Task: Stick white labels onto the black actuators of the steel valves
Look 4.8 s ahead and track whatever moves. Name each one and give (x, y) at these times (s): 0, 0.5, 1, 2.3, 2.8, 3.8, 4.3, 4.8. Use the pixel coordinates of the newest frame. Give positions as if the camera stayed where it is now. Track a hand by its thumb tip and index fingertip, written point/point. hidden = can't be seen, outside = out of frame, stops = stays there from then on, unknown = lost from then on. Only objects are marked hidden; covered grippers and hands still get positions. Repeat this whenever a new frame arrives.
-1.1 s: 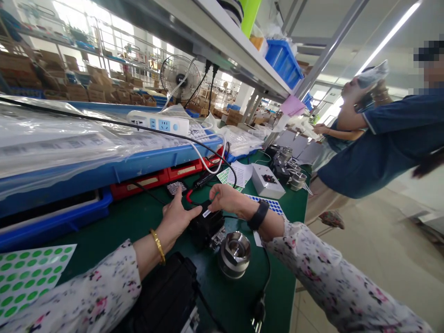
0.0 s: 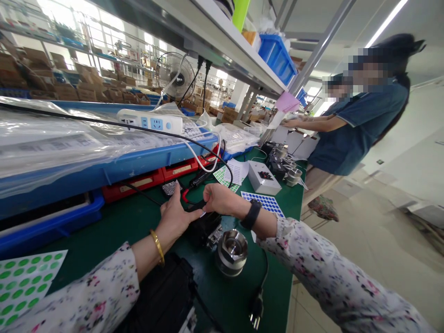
small white label: hidden hidden hidden hidden hidden (139, 328) (149, 315) (151, 310)
left hand: (201, 210)/(177, 185) (201, 210)/(179, 182) (202, 208)/(179, 183) (193, 203)/(171, 175) unknown
right hand: (205, 211)/(206, 202) (207, 207)/(202, 203) (208, 207)/(206, 201) (211, 202)/(214, 192) unknown

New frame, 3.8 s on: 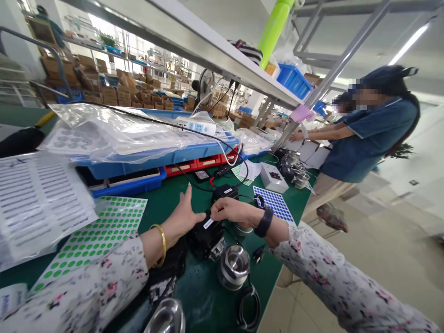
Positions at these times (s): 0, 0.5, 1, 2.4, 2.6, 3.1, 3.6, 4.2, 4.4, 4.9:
small white label: hidden hidden hidden hidden (186, 197) (162, 266) (141, 260) (156, 253) stops
small white label: hidden hidden hidden hidden (174, 176) (133, 216) (112, 223) hidden hidden hidden
small white label: hidden hidden hidden hidden (161, 162) (99, 193) (85, 201) (127, 199) hidden hidden
steel valve with black actuator: (219, 250) (219, 250) (219, 250) (219, 250) (210, 239) (232, 237) stops
right hand: (211, 220)/(216, 221) (210, 222)/(212, 223) (210, 222)/(211, 223) (220, 227)/(217, 215) (221, 264)/(211, 233) (183, 244)/(185, 233) (158, 248)/(167, 242) (170, 245)/(173, 248) (168, 244)/(169, 250) (167, 245)/(167, 251)

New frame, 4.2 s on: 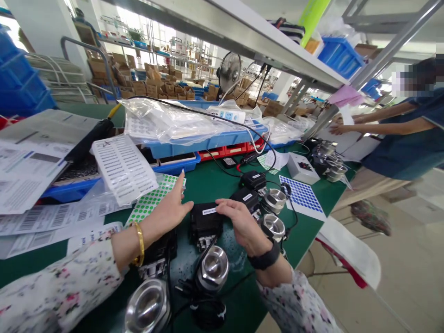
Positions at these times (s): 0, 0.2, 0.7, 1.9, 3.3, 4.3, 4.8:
small white label: (209, 211) (206, 211) (205, 213) (207, 213) (199, 221) stops
small white label: hidden hidden hidden hidden (185, 175) (150, 233) (152, 233)
small white label: (182, 172) hidden hidden hidden (28, 146) hidden hidden
left hand: (196, 200)/(180, 174) (203, 204)/(187, 183) (206, 209)/(192, 182) (205, 211)/(194, 180) (103, 225)/(64, 163) (134, 234)/(124, 196) (141, 233)/(127, 196)
right hand: (218, 207)/(219, 210) (214, 208)/(214, 213) (213, 210)/(213, 214) (213, 212)/(220, 209) (176, 198)/(183, 197) (148, 234)/(156, 236) (150, 234)/(154, 239)

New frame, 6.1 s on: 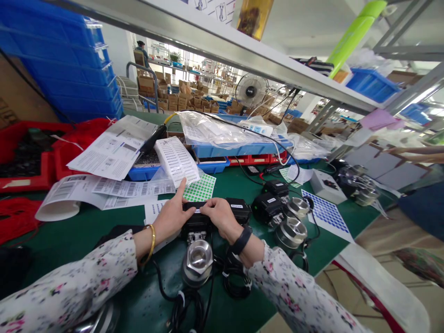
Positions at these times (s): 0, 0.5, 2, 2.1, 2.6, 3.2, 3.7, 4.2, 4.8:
small white label: (198, 210) (197, 211) (204, 223) (204, 223) (200, 221) (200, 222) (200, 221) (204, 216) (200, 220)
steel valve with black actuator: (198, 240) (198, 240) (211, 245) (212, 244) (212, 246) stops
left hand: (194, 208)/(184, 179) (194, 207)/(184, 179) (212, 237)/(187, 199) (212, 238)/(185, 200) (193, 218)/(170, 206) (194, 219)/(170, 206) (193, 219)/(170, 205) (184, 214)/(169, 207) (193, 215)/(171, 206)
right hand: (201, 211)/(203, 212) (202, 212)/(206, 211) (229, 289)/(216, 274) (237, 233)/(231, 237) (207, 221)/(207, 222) (207, 218)/(207, 220) (210, 215)/(204, 218) (208, 213)/(207, 205) (206, 217)/(206, 210)

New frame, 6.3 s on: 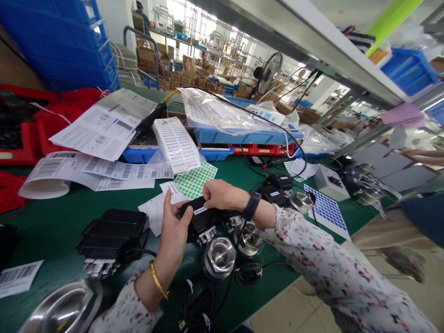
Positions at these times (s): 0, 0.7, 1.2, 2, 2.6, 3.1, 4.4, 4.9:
small white label: hidden hidden hidden (177, 197) (126, 230) (84, 258) (93, 261) (88, 262)
steel valve with black actuator: (96, 271) (96, 271) (96, 271) (96, 271) (103, 302) (102, 303) (107, 299) (105, 299)
left hand: (192, 205)/(169, 192) (198, 206)/(169, 189) (192, 208)/(174, 189) outside outside/(92, 316) (46, 258)/(84, 240) (75, 259)/(87, 236) (60, 263)/(86, 237)
right hand: (207, 207)/(207, 203) (207, 207)/(211, 200) (209, 200)/(215, 189) (169, 201)/(168, 209) (130, 227)/(138, 225) (95, 247)/(101, 249) (107, 247)/(101, 256) (108, 247)/(103, 255)

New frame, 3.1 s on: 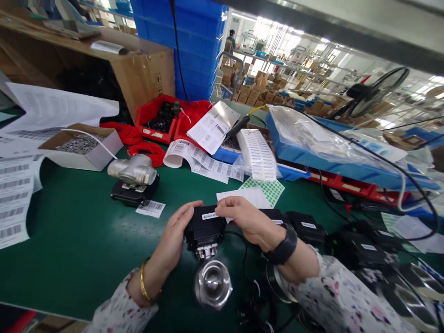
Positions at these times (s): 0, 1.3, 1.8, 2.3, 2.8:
left hand: (193, 205)/(201, 203) (202, 214)/(199, 202) (195, 212)/(199, 202) (195, 211)/(198, 202) (202, 214)/(198, 201)

